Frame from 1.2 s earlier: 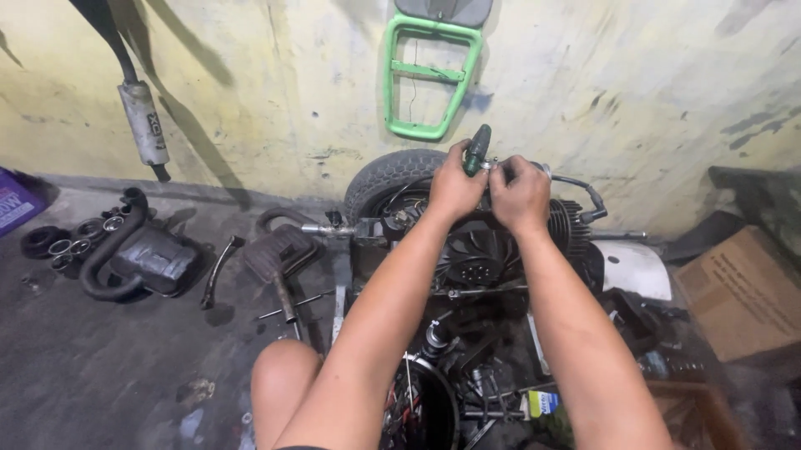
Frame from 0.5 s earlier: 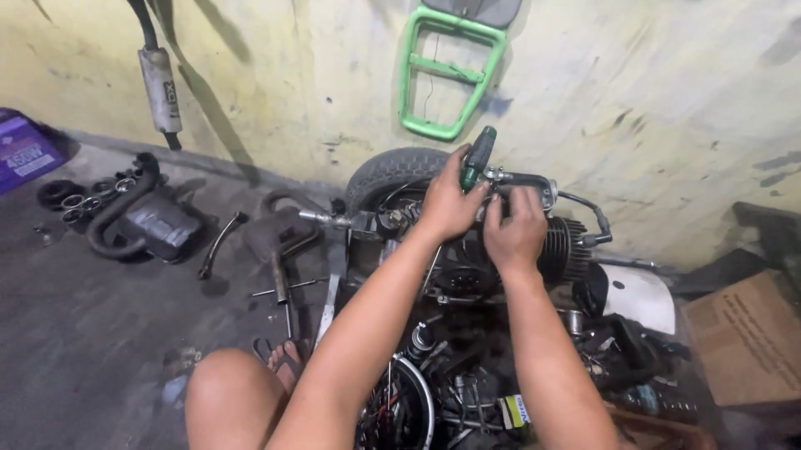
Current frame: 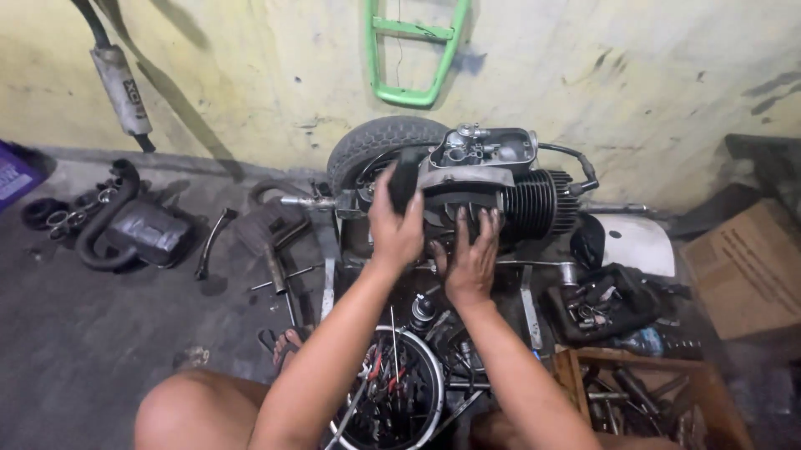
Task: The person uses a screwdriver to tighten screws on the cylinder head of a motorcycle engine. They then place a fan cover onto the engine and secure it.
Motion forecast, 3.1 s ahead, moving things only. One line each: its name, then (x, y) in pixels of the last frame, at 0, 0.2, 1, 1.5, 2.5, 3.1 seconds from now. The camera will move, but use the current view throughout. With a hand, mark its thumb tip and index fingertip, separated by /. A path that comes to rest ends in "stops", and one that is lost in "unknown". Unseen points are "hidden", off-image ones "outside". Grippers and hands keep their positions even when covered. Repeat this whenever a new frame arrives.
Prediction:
green and black screwdriver: (403, 181) (390, 243) (401, 284) (422, 267) (419, 269) (418, 274)
finned flywheel fan: (453, 219) (450, 228) (445, 229) stops
left hand: (418, 193)/(399, 165) (410, 241)/(408, 223) (390, 253)/(404, 264) (410, 248)/(424, 267) stops
right hand: (431, 241)/(459, 213) (437, 246)/(465, 218) (457, 247)/(475, 220) (429, 255)/(469, 222) (425, 251)/(465, 226) (433, 267)/(459, 226)

